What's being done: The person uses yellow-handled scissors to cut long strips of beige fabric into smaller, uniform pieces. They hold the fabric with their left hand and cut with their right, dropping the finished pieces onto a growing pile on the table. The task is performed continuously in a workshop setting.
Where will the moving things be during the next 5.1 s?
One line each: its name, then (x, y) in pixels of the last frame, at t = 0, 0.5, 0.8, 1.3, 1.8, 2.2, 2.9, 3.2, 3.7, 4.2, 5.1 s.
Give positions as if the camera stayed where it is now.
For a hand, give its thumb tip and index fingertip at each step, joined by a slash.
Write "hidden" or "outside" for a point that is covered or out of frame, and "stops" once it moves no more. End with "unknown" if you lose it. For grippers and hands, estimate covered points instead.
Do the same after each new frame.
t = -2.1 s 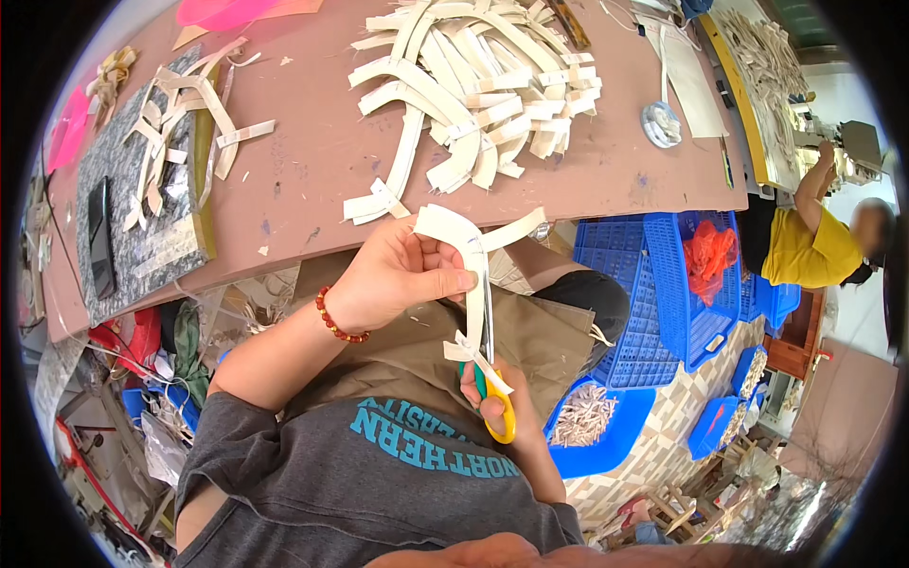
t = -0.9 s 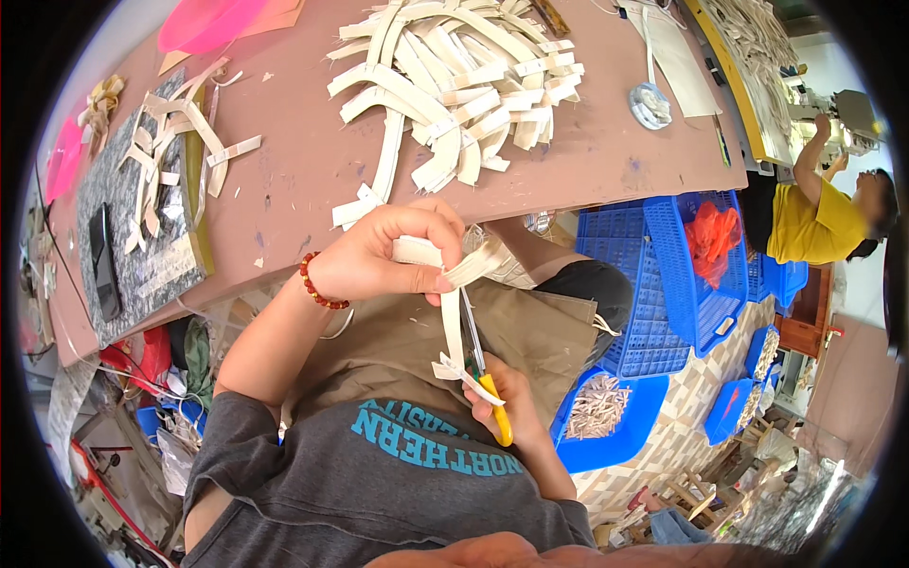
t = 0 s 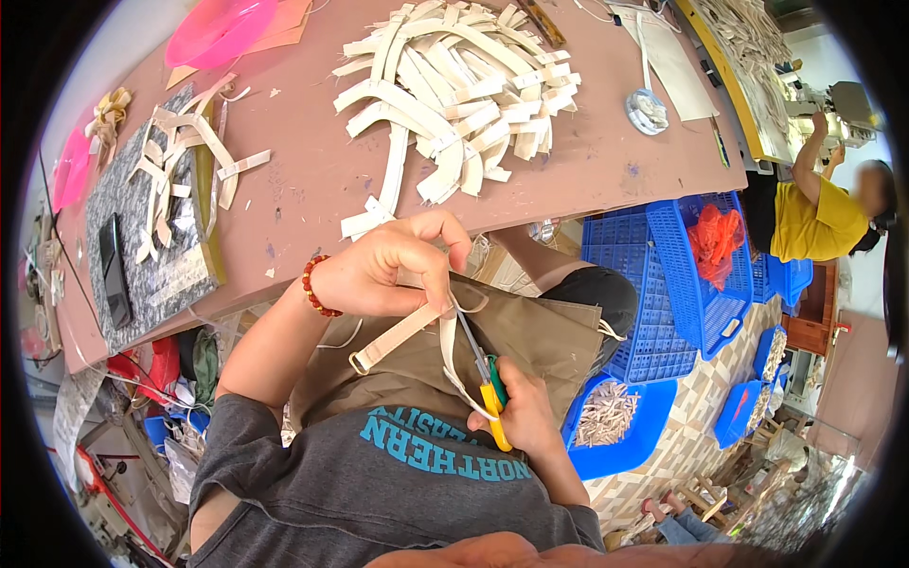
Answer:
yellow and green handled scissors: (484, 379) (484, 384) (491, 382) (499, 373) (502, 373) (500, 373) (499, 373) (499, 372) (494, 348) (491, 343) (510, 369)
beige branched fabric strap: (445, 310) (441, 318) (451, 315) (480, 311) (479, 306) (479, 315) (475, 325) (474, 330) (217, 152) (235, 143) (235, 143)
beige branched fabric strap: (396, 155) (396, 155) (396, 155) (396, 155) (396, 155) (396, 155) (396, 155) (396, 155) (396, 155) (398, 166) (419, 243)
left hand: (444, 314)/(439, 315) (435, 318)/(434, 321) (450, 305)/(460, 296) (478, 309)/(475, 261) (476, 294)/(469, 252) (480, 299)/(470, 258) (479, 310)/(467, 268) (476, 316)/(467, 272) (185, 140)/(177, 118) (381, 205)/(366, 167) (461, 280)/(469, 261)
right hand: (457, 423)/(492, 379) (457, 425)/(492, 385) (462, 423)/(490, 390) (501, 410)/(484, 395) (501, 409)/(488, 398) (513, 416)/(480, 390) (507, 414)/(483, 394) (493, 403)/(482, 395) (504, 378)/(482, 363) (479, 369)/(477, 363) (519, 412)/(488, 384)

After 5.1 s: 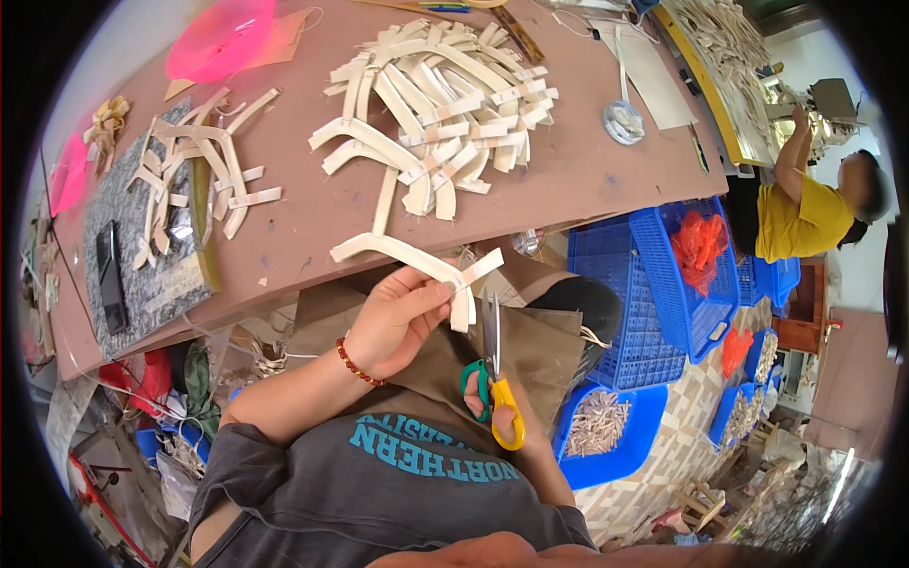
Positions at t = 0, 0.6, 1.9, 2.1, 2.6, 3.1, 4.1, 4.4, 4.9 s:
yellow and green handled scissors: (494, 373) (488, 374) (492, 380) (491, 380) (484, 382) (480, 388) stops
beige branched fabric strap: (405, 253) (417, 250) (417, 253) (417, 255) (385, 266) (368, 281) (369, 296) (368, 293) (371, 289)
left hand: (444, 287)/(452, 269) (453, 281)/(454, 260) (455, 293)/(460, 270) (456, 298)/(464, 276) (436, 307)/(440, 309) (427, 324)/(412, 333) (423, 329)/(409, 342) stops
right hand: (504, 414)/(473, 390) (485, 407)/(468, 385) (498, 413)/(476, 404) (495, 414)/(475, 408) (468, 415)/(480, 403) (458, 429)/(489, 392) (461, 432)/(493, 397) (472, 436)/(486, 406) (464, 431)/(486, 405)

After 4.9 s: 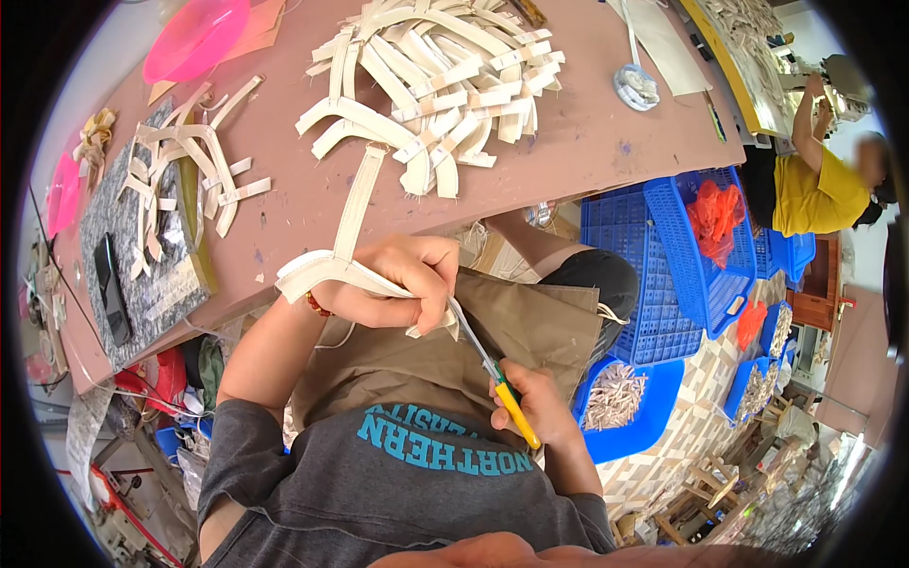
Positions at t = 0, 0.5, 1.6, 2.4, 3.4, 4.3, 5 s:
yellow and green handled scissors: (497, 378) (497, 367) (496, 364) (484, 366) (487, 367) (486, 371) (477, 373)
beige branched fabric strap: (369, 280) (434, 242) (417, 246) (415, 273) (441, 281) (437, 300) (427, 298)
left hand: (427, 321)/(411, 332) (459, 302)/(457, 250) (444, 294)/(445, 258) (432, 310)/(435, 276) (438, 298)/(446, 272) (441, 292)/(448, 263) (412, 291)/(403, 292)
right hand: (477, 422)/(500, 391) (480, 403)/(491, 384) (483, 400)/(488, 383) (476, 409)/(473, 381) (478, 403)/(476, 376) (474, 406)/(469, 379) (454, 415)/(477, 383)

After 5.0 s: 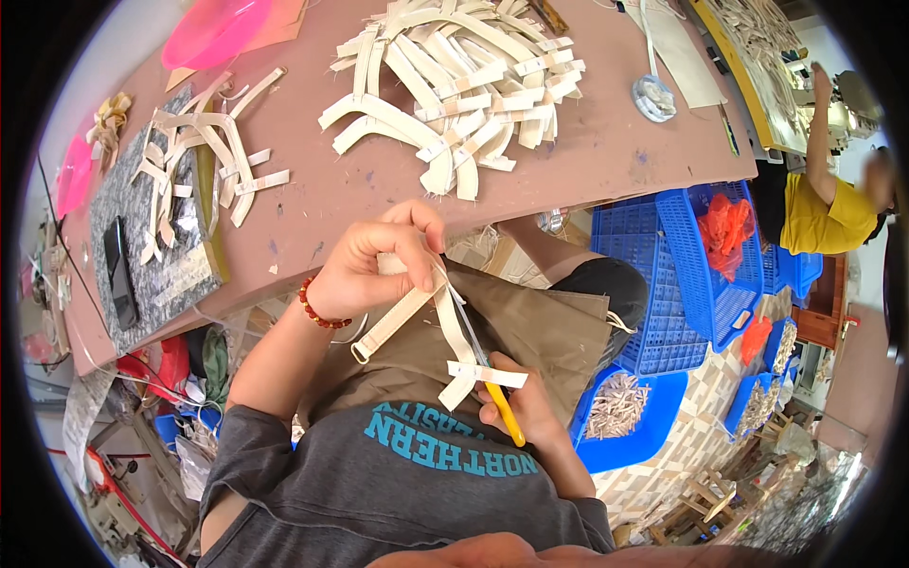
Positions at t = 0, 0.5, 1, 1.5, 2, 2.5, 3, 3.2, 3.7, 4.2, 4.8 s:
yellow and green handled scissors: (486, 375) (488, 370) (492, 370) (494, 371) (500, 364) (502, 365) (499, 364) (499, 364) (500, 368) (503, 365) (498, 360)
beige branched fabric strap: (443, 297) (450, 299) (458, 306) (452, 301) (450, 317) (453, 321) (452, 320) (451, 320) (451, 314) (465, 300) (474, 295)
left hand: (429, 289)/(420, 290) (437, 289)/(427, 292) (444, 308)/(449, 307) (441, 293)/(433, 296) (432, 304)/(424, 314) (431, 309)/(422, 321) (429, 305)/(419, 320) (429, 306)/(418, 321) (433, 297)/(430, 297) (460, 279)/(446, 235) (470, 284)/(453, 240)
right hand: (462, 415)/(486, 385) (463, 414)/(497, 372) (473, 418)/(479, 385) (469, 417)/(502, 370) (473, 410)/(515, 360) (489, 388)/(519, 363) (486, 383)/(515, 359) (486, 385)/(518, 360) (481, 394)/(519, 368) (503, 406)/(492, 381) (507, 404)/(482, 375)

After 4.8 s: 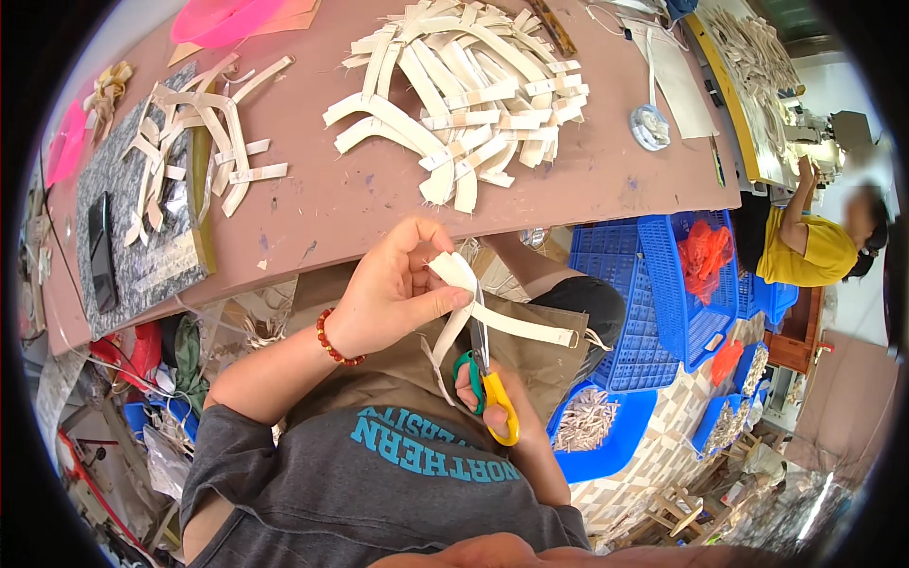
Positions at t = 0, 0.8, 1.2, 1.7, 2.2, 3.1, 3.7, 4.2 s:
yellow and green handled scissors: (483, 371) (486, 373) (488, 379) (485, 377) (497, 353) (487, 352) (492, 371) (491, 375)
beige branched fabric strap: (466, 307) (465, 316) (453, 330) (454, 341) (229, 158) (219, 116) stops
beige branched fabric strap: (396, 118) (396, 118) (396, 118) (396, 118) (396, 118) (378, 126) (429, 224) (426, 237)
left hand: (463, 296)/(450, 251) (463, 307)/(447, 258) (455, 319)/(448, 267) (457, 332)/(454, 280) (209, 122)/(204, 79) (406, 173)/(382, 152) (481, 279)/(481, 254) (481, 294)/(478, 264)
right hand: (493, 414)/(464, 384) (505, 421)/(469, 390) (480, 422)/(476, 403) (479, 418)/(469, 390) (494, 387)/(478, 372) (471, 380)/(468, 372) (486, 407)/(469, 381) (498, 418)/(465, 384)

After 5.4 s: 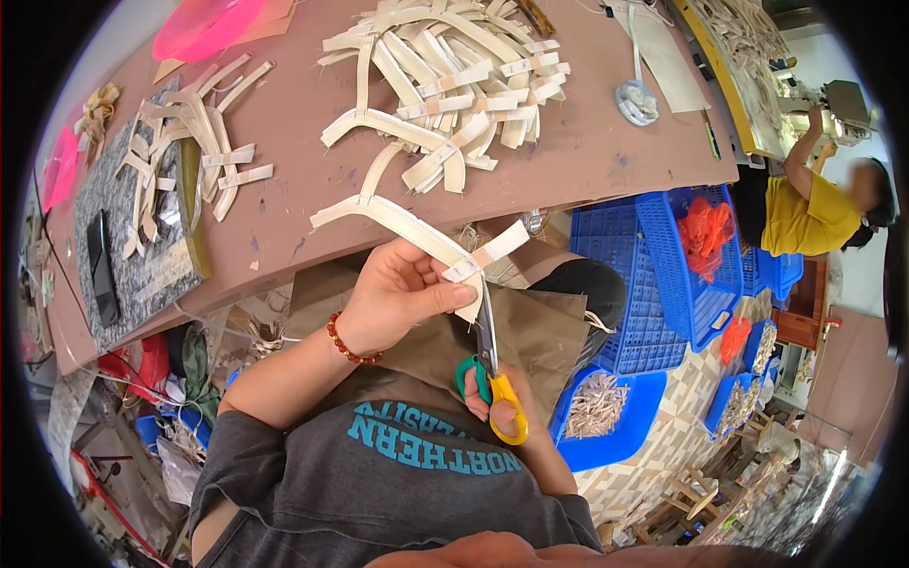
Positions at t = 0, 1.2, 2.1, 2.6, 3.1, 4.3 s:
yellow and green handled scissors: (491, 373) (492, 371) (488, 366) (489, 369) (485, 361) (479, 360)
beige branched fabric strap: (408, 227) (421, 222) (423, 239) (427, 233) (448, 258) (438, 237)
left hand: (462, 294)/(467, 261) (451, 296)/(461, 275) (449, 324)/(472, 297) (434, 274)/(446, 252) (454, 296)/(467, 265) (442, 261)/(456, 229)
right hand: (490, 402)/(476, 395) (477, 401)/(477, 398) (484, 402)/(477, 389) (487, 403)/(475, 387) (497, 405)/(460, 375) (471, 397)/(461, 379)

